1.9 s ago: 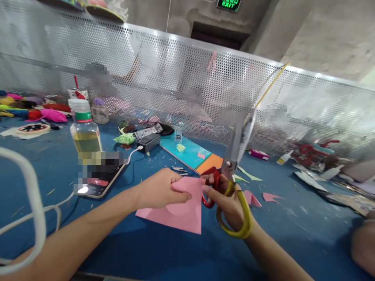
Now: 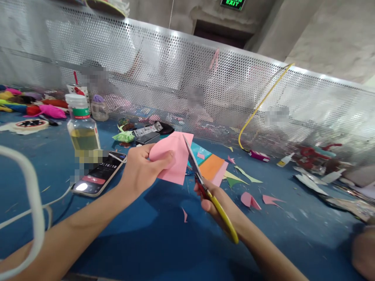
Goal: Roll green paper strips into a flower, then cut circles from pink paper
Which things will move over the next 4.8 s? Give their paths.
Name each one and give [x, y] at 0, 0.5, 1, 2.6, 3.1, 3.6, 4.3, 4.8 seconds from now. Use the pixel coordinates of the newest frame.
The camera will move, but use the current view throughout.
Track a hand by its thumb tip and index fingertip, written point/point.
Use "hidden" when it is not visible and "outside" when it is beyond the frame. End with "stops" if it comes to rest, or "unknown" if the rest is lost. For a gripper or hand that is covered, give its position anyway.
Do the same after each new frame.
scissors with red and yellow handles: [203, 186] [204, 188] [203, 186] [206, 189] [206, 189] [205, 190] [204, 190] [201, 194]
pink paper sheet: [176, 162] [176, 166] [176, 167] hidden hidden hidden [171, 182] [160, 185]
pink paper circle: [165, 154] [166, 155] [165, 156] hidden hidden hidden [165, 161] [159, 162]
right hand: [205, 205]/[197, 193] [209, 203]/[205, 199] [210, 204]/[203, 196] [217, 206]/[206, 206] [213, 204]/[206, 209] [213, 206]/[207, 205] [211, 206]/[208, 208] [207, 208]/[203, 206]

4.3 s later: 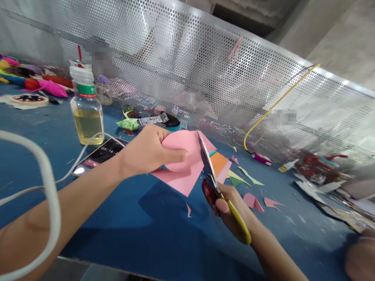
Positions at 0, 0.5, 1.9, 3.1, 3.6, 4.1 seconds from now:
scissors with red and yellow handles: [216, 187] [211, 190] [214, 191] [211, 194] [209, 196] [215, 182]
pink paper sheet: [185, 175] [172, 177] [183, 188] [165, 184] [160, 183] [165, 181]
pink paper circle: [180, 151] [172, 152] [183, 162] [171, 159] [168, 159] [174, 159]
left hand: [185, 153]/[161, 155] [177, 154]/[152, 149] [185, 166]/[162, 159] [171, 164]/[148, 152] [163, 163]/[149, 151] [174, 163]/[155, 155]
right hand: [227, 205]/[215, 205] [222, 207]/[210, 203] [226, 209]/[213, 206] [220, 212]/[212, 209] [215, 209]/[213, 210] [220, 193]/[211, 202]

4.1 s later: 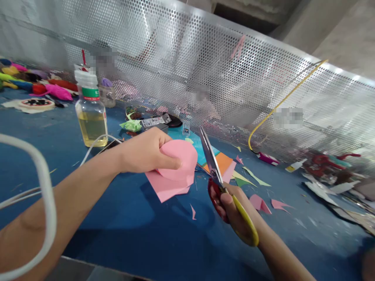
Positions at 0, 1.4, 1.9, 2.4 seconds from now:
scissors with red and yellow handles: [220, 183] [242, 173] [239, 171] [218, 190]
pink paper sheet: [169, 183] [193, 196] [190, 208] [183, 144]
pink paper circle: [178, 160] [197, 176] [196, 184] [171, 129]
left hand: [178, 164]/[158, 156] [205, 175]/[197, 179] [202, 182]/[184, 182] [175, 125]/[171, 131]
right hand: [226, 195]/[216, 203] [217, 183]/[225, 185] [222, 177]/[229, 190] [241, 206]/[210, 209]

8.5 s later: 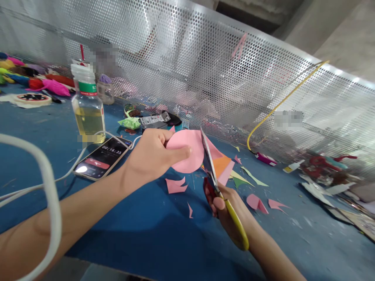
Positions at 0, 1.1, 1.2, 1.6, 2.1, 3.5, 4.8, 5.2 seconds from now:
pink paper sheet: [212, 153] [214, 155] [214, 155] [214, 156] [214, 155] [177, 125] [182, 127] [176, 128]
left hand: [186, 150]/[163, 153] [186, 151]/[166, 157] [186, 152]/[168, 158] [187, 152]/[167, 158] [187, 151]/[167, 158] [183, 146]/[162, 153] [186, 154]/[165, 157] [184, 155]/[175, 158]
right hand: [220, 200]/[210, 199] [226, 205]/[206, 196] [226, 206]/[206, 196] [225, 204]/[206, 196] [221, 201]/[207, 198] [217, 197]/[209, 201] [225, 205]/[210, 200] [221, 203]/[214, 206]

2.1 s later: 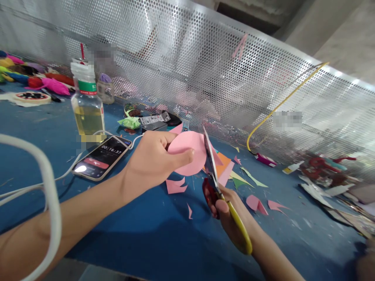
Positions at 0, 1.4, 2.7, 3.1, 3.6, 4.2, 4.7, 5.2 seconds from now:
scissors with red and yellow handles: [216, 187] [216, 189] [217, 189] [215, 190] [212, 188] [214, 174] [208, 171] [207, 172]
pink paper sheet: [214, 156] [178, 125] [182, 127] [177, 129] [159, 170] [162, 171] [163, 160] [163, 160]
pink paper circle: [187, 153] [183, 149] [185, 156] [182, 155] [177, 153] [180, 164] [157, 193] [154, 197]
left hand: [187, 152]/[167, 158] [184, 147]/[163, 153] [187, 154]/[165, 157] [185, 155]/[176, 158] [180, 154]/[174, 155] [185, 166]/[180, 169] [158, 196]/[157, 197] [180, 195]/[180, 189]
right hand: [222, 202]/[208, 199] [218, 198]/[209, 202] [226, 206]/[211, 201] [221, 204]/[214, 207] [216, 203]/[215, 207] [205, 177]/[216, 186] [210, 179]/[212, 180] [210, 179]/[213, 179]

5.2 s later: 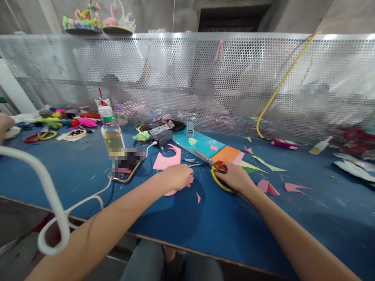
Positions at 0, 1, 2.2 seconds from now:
scissors with red and yellow handles: [213, 165] [215, 165] [221, 161]
pink paper sheet: [168, 159] [172, 162] [201, 203]
pink paper offcut: [190, 180] [188, 152] [188, 152]
left hand: [188, 185]/[188, 181] [173, 157]/[171, 153] [217, 216]/[206, 215]
right hand: [216, 170]/[220, 171] [218, 172]/[223, 173] [223, 167]/[228, 170]

